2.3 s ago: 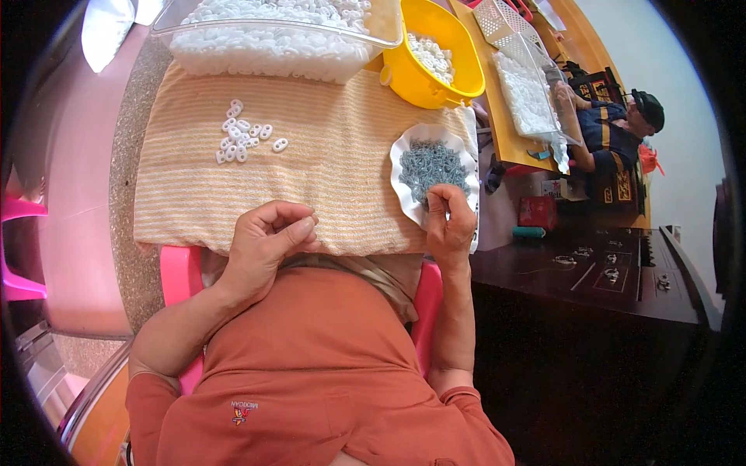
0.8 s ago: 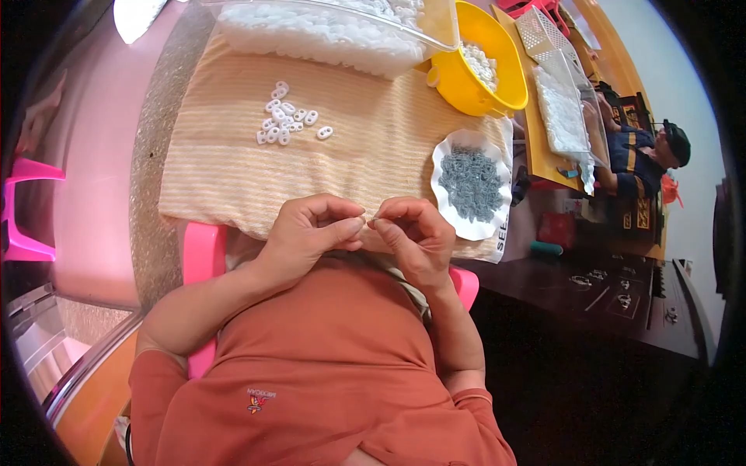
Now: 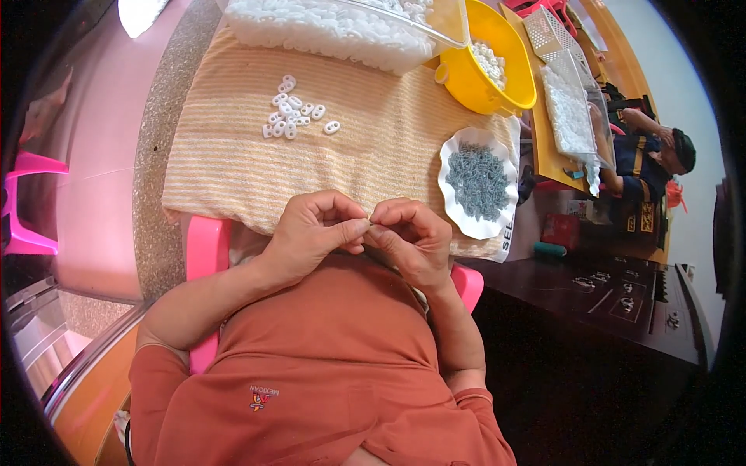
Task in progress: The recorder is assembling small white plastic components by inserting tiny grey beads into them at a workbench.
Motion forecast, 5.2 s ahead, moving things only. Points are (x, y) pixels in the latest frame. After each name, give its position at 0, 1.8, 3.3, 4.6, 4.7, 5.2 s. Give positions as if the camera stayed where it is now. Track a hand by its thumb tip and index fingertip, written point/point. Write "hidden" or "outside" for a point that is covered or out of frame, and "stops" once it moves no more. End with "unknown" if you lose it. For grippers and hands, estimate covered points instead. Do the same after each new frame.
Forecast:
right hand: (376, 230)/(381, 221) (374, 227)/(381, 217) (373, 228)/(370, 217) (389, 224)/(393, 206) (376, 230)/(379, 213) (373, 232)/(376, 223)

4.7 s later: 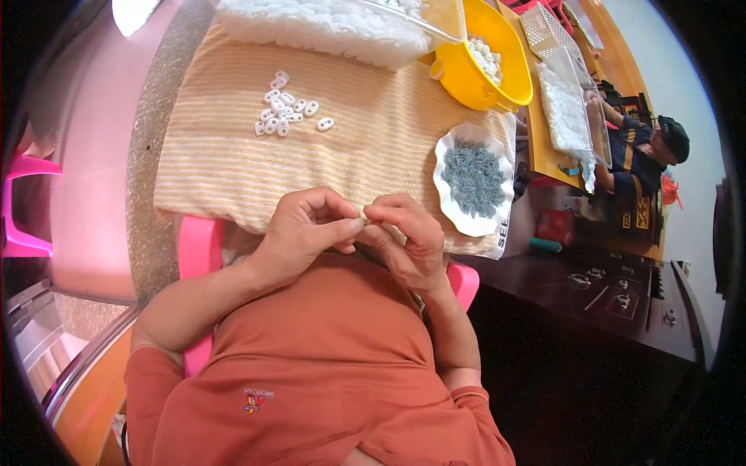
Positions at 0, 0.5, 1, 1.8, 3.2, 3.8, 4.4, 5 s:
small white plastic insert: hidden hidden (360, 217) hidden (362, 218) (350, 203) (347, 200) (344, 196)
tiny grey metal spring: hidden hidden (368, 213) (366, 215) (369, 215) (358, 199) (356, 195) (354, 190)
right hand: (369, 228)/(372, 211) (366, 230)/(369, 220) (377, 218)/(375, 215) (374, 218)/(371, 217) (380, 219)/(372, 213) (372, 169)/(368, 160) (334, 129)/(333, 122) (350, 139)/(347, 133)

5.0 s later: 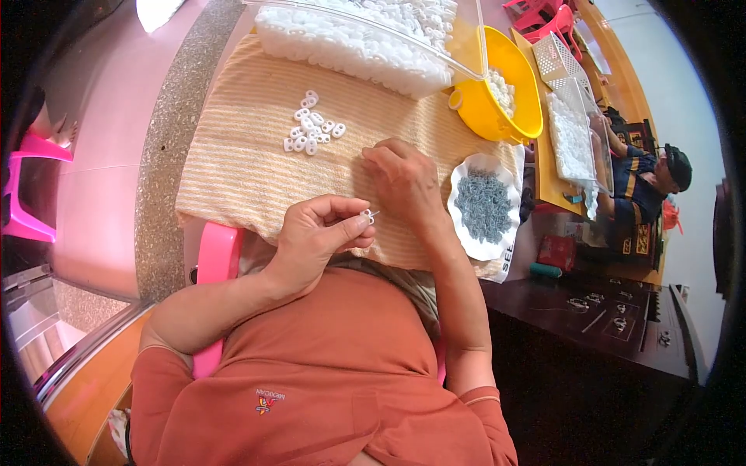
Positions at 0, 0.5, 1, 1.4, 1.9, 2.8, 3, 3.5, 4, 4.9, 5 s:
white oval two-hole plastic shell: hidden hidden (386, 196) (385, 206) (384, 209) (385, 211) (384, 211) (384, 212) (386, 212) (378, 215) (378, 215)
right hand: (373, 163)/(371, 157) (377, 168)/(368, 156) (386, 206)/(384, 187) (388, 217)/(384, 194) (387, 220)/(380, 197) (389, 222)/(382, 199) (388, 223)/(382, 201) (388, 223)/(382, 201) (389, 224)/(384, 202) (385, 226)/(376, 206) (384, 226)/(375, 207)

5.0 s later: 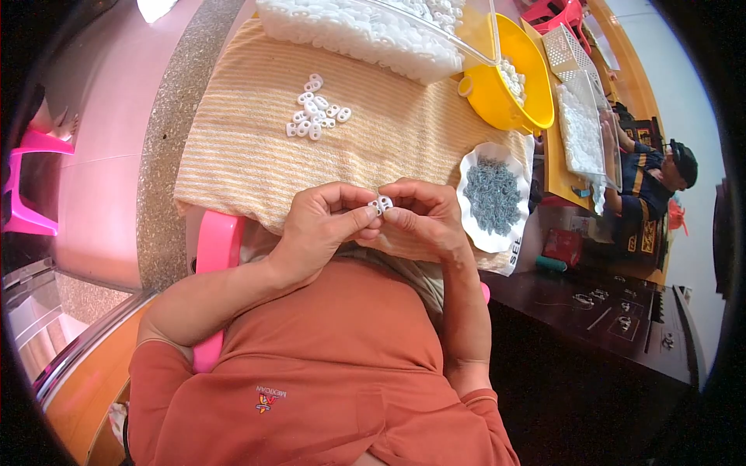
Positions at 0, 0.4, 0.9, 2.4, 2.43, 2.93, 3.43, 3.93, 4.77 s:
white oval two-hole plastic shell: (385, 203) (384, 204) (386, 204) (389, 209) (390, 209) (539, 98) hidden hidden hidden

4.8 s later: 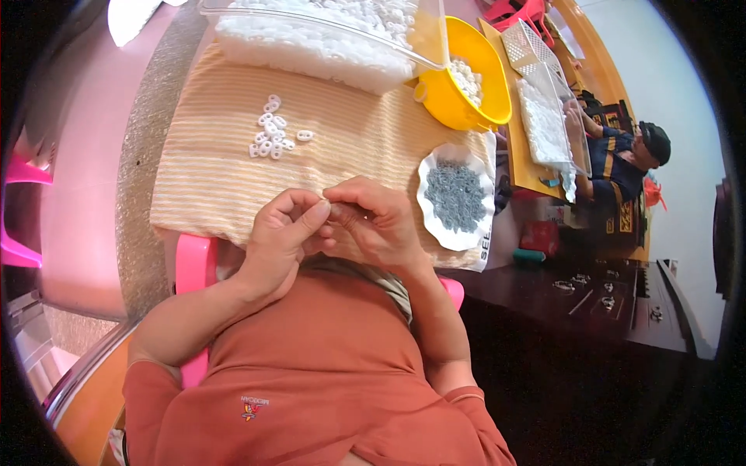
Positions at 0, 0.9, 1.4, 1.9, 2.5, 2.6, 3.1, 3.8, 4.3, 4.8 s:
small white plastic insert: (325, 199) (341, 223) (342, 224) (342, 226) (342, 227) (342, 227) (344, 228) (345, 230) (345, 234) hidden
tiny grey metal spring: hidden hidden hidden hidden hidden hidden hidden hidden (441, 222) (371, 240)
left hand: (321, 205)/(322, 204) (331, 216)/(331, 218) unknown
right hand: (331, 213)/(329, 196) (425, 230)/(435, 216) (428, 230)/(440, 216) (427, 230)/(438, 219) (427, 232)/(432, 227) (428, 232)/(432, 229) (433, 230)/(438, 228) (445, 227)/(448, 223) (445, 230)/(445, 225) (376, 246)/(383, 238)

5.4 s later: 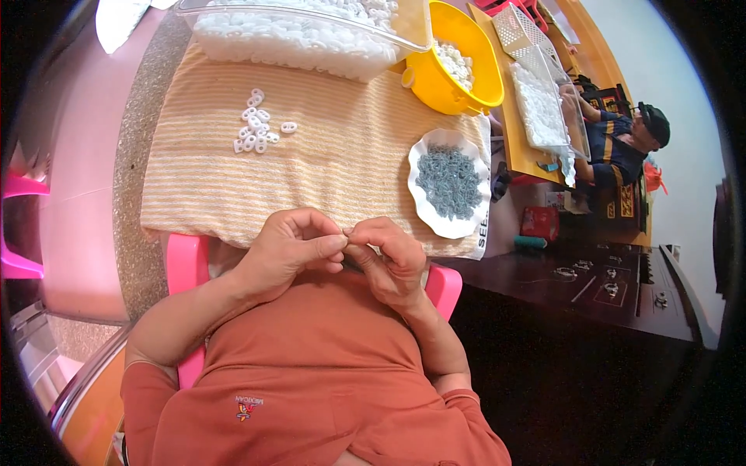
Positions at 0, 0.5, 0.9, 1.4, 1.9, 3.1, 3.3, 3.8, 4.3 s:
right hand: (350, 247)/(356, 238) (351, 251)/(351, 242) (351, 247)/(349, 245) (366, 237)/(367, 233) (387, 229)/(392, 215) (359, 232)/(355, 227) (357, 233)/(353, 227) (354, 234)/(350, 229) (351, 237)/(348, 233)

